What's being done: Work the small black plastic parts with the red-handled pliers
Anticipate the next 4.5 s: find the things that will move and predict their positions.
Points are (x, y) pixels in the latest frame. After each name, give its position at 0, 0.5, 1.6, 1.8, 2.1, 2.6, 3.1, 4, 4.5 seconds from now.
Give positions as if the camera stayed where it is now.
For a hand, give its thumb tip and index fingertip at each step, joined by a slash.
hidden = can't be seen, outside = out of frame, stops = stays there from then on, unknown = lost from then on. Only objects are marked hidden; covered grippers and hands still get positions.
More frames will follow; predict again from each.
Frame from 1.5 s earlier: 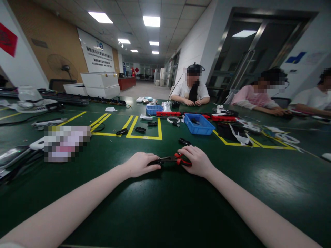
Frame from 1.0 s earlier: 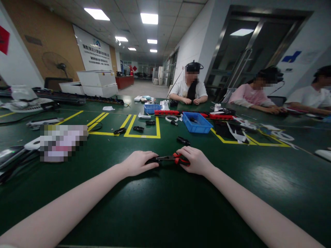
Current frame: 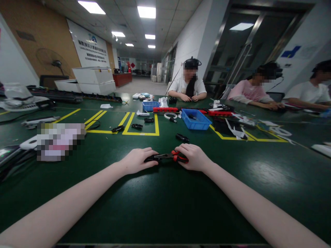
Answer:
left hand: (157, 162)/(159, 155) (158, 163)/(159, 156) (157, 162)/(163, 150) (156, 162)/(164, 150) (157, 162)/(164, 150) (157, 162)/(164, 150) (157, 162)/(163, 151) (157, 162)/(161, 154) (157, 162)/(160, 154)

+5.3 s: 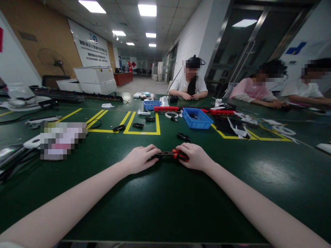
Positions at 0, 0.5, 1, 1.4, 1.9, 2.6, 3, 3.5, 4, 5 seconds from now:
right hand: (179, 158)/(176, 150) (179, 159)/(176, 151) (179, 158)/(176, 150) (179, 159)/(176, 151) (179, 159)/(176, 150) (179, 157)/(176, 148) (179, 156)/(176, 146) (180, 155)/(175, 143) (178, 156)/(178, 148) (179, 154)/(179, 145)

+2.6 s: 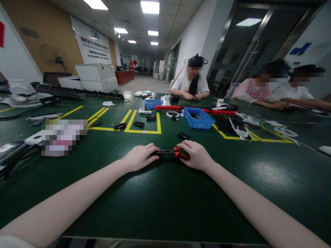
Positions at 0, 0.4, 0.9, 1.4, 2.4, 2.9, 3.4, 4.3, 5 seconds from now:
red-handled pliers: (177, 152) (177, 152) (177, 151) (177, 152) (178, 150) (178, 152) (178, 149) (177, 149) (179, 146)
small black plastic part: (156, 154) (156, 154) (156, 153) (156, 154) (156, 153) (156, 153) (158, 151) (159, 152) (154, 147)
left hand: (158, 157)/(160, 152) (158, 157)/(160, 151) (158, 157)/(160, 151) (157, 155)/(161, 151) (158, 155)/(162, 147) (157, 156)/(164, 146) (158, 154)/(163, 144) (158, 155)/(162, 145) (155, 149)/(156, 144)
right hand: (180, 157)/(177, 147) (180, 156)/(177, 145) (180, 154)/(176, 142) (179, 156)/(178, 148) (180, 154)/(180, 145) (179, 157)/(179, 149) (179, 153)/(178, 142) (178, 155)/(176, 145) (179, 152)/(180, 140)

